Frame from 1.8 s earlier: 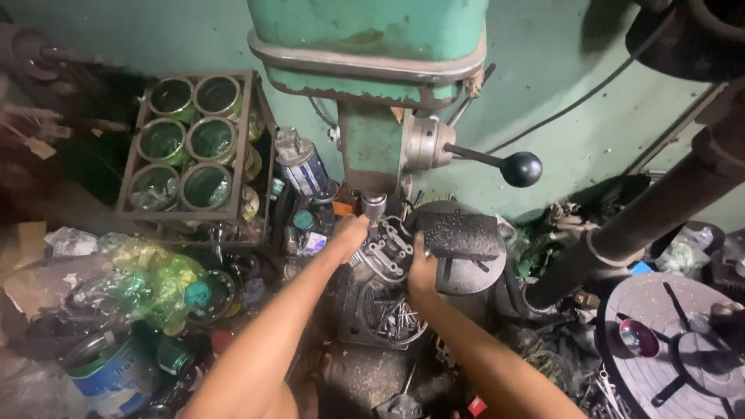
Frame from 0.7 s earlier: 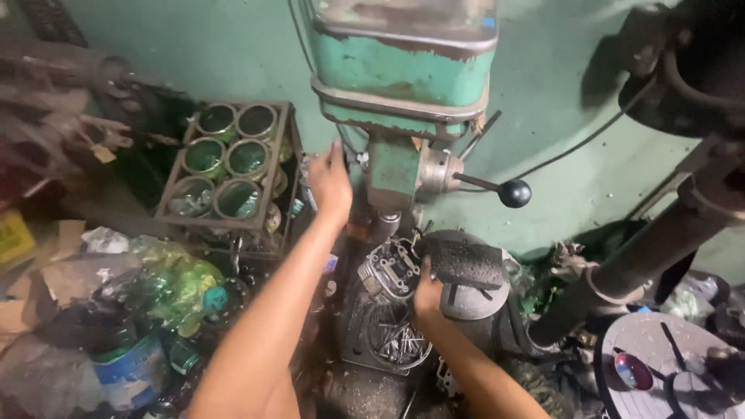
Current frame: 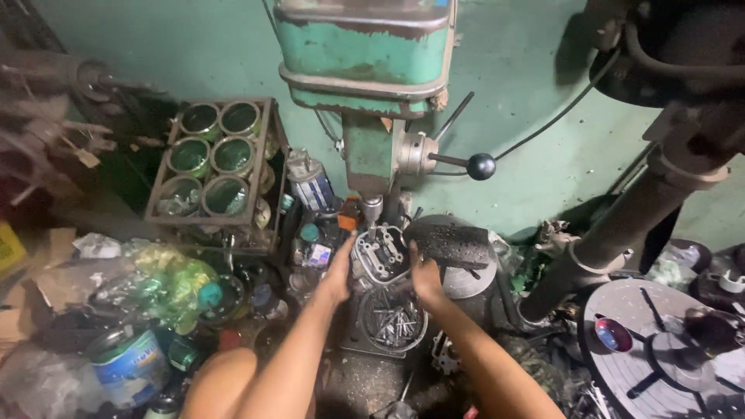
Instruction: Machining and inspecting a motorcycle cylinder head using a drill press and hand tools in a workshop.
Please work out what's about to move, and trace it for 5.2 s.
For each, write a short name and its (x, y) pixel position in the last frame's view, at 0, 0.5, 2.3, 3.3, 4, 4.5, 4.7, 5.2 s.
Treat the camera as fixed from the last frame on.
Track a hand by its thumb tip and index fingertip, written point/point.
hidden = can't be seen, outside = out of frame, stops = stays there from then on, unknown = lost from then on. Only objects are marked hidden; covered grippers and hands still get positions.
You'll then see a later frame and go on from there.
motorcycle cylinder head: (381, 256) (380, 260) (380, 260) (375, 257) (376, 313) (391, 276) (391, 275) (372, 262)
flat metal hand tool with ring end: hidden (479, 275) (320, 276) hidden (390, 267) (398, 318) (400, 330) hidden
left hand: (363, 225)/(371, 245) (353, 245)/(361, 254) (363, 248)/(370, 252) (355, 247)/(363, 256) (371, 272)/(376, 281) (353, 255)/(370, 279) (372, 255)/(378, 265) (356, 253)/(359, 256)
right hand: (402, 244)/(401, 277) (496, 256)/(482, 270) (289, 277)/(308, 290) (367, 257)/(353, 268) (366, 270)/(387, 273) (402, 263)/(410, 281) (402, 264)/(407, 278) (371, 259)/(409, 273)

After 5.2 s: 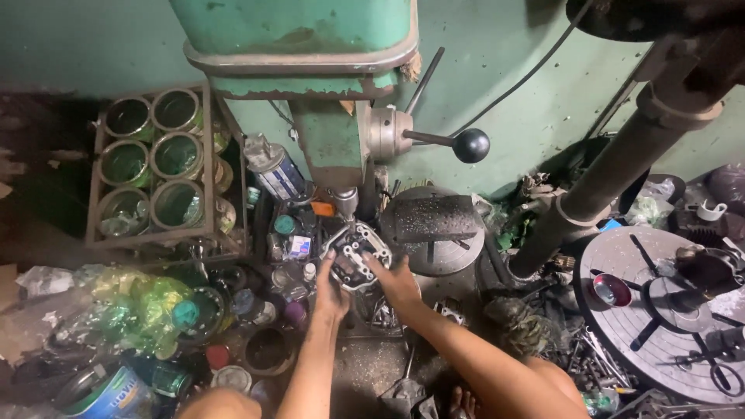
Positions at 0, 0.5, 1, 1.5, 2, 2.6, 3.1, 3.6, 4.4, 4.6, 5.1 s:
flat metal hand tool with ring end: hidden hidden hidden (342, 299) (333, 277) (404, 245) (401, 223) (396, 226) hidden hidden hidden
left hand: (338, 249)/(341, 249) (335, 239)/(342, 247) (331, 230)/(340, 248) (326, 240)/(333, 253) (310, 250)/(318, 269) (331, 235)/(334, 242) (330, 228)/(340, 236) (323, 219)/(329, 243) (326, 218)/(328, 242) (324, 222)/(332, 238) (276, 159)/(249, 163)
right hand: (354, 257)/(398, 260) (363, 254)/(399, 259) (379, 254)/(384, 255) (343, 310)/(337, 300) (319, 295)/(318, 283) (424, 219)/(434, 234) (426, 207)/(417, 225) (412, 207)/(391, 221) (406, 127)/(403, 142) (403, 188)/(406, 205) (370, 245)/(391, 244)

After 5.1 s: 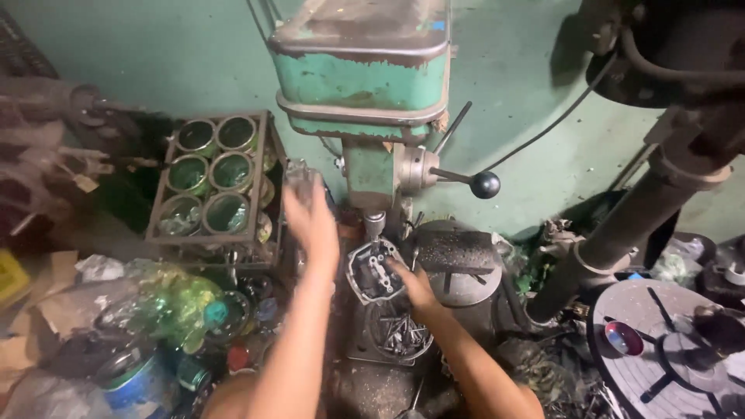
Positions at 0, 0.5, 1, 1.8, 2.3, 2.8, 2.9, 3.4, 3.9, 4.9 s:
left hand: (322, 181)/(298, 182) (343, 200)/(333, 203) (376, 213)/(365, 228) (378, 214)/(365, 231) (378, 223)/(368, 235) (380, 226)/(374, 236) (378, 228)/(374, 237) (378, 225)/(374, 235) (380, 225)/(375, 233) (384, 238)/(372, 241)
right hand: (391, 265)/(410, 267) (387, 258)/(418, 263) (383, 255)/(415, 261) (377, 253)/(410, 259) (385, 254)/(414, 258) (386, 254)/(411, 257) (385, 255)/(410, 259) (384, 252)/(410, 256) (385, 252)/(411, 258) (380, 248)/(404, 254)

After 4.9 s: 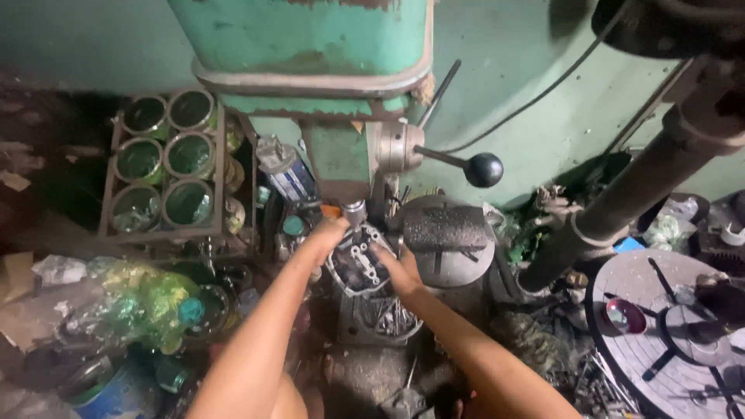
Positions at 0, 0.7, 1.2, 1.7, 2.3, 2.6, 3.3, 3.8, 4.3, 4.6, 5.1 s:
left hand: (366, 228)/(354, 231) (360, 216)/(351, 226) (361, 220)/(356, 231) (360, 217)/(356, 227) (357, 217)/(353, 228) (358, 216)/(353, 229) (359, 216)/(349, 228) (356, 216)/(348, 227) (358, 216)/(350, 228) (361, 217)/(350, 229) (355, 216)/(346, 228)

